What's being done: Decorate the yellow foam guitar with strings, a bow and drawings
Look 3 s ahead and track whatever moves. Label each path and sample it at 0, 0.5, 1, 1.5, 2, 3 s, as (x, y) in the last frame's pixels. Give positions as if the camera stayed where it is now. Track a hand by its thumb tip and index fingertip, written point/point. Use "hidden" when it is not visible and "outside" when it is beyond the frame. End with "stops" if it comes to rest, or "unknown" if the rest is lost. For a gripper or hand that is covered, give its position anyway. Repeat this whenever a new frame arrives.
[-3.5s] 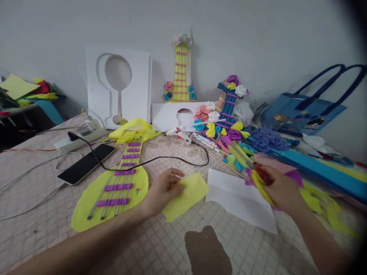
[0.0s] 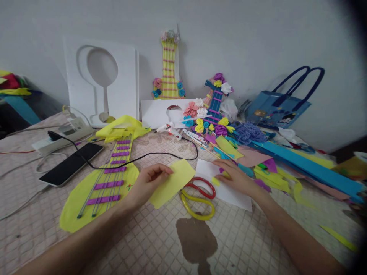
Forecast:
yellow foam rectangle: (173, 183) (169, 177) (165, 172) (160, 169) (165, 171) (168, 188)
scissors with red and yellow handles: (195, 196) (195, 196) (195, 196) (190, 193) (202, 176) (196, 176)
white paper sheet: (224, 186) (220, 178) (219, 163) (218, 167) stops
left hand: (170, 173)/(171, 175) (166, 169)/(166, 170) (162, 165)/(162, 165) (160, 165)/(159, 158) (164, 169)/(163, 160) (171, 185)/(166, 187)
right hand: (216, 175)/(211, 164) (220, 196)/(213, 172) (217, 176)/(215, 160) (194, 202)/(190, 185) (202, 178)/(198, 176) (190, 178)/(193, 174)

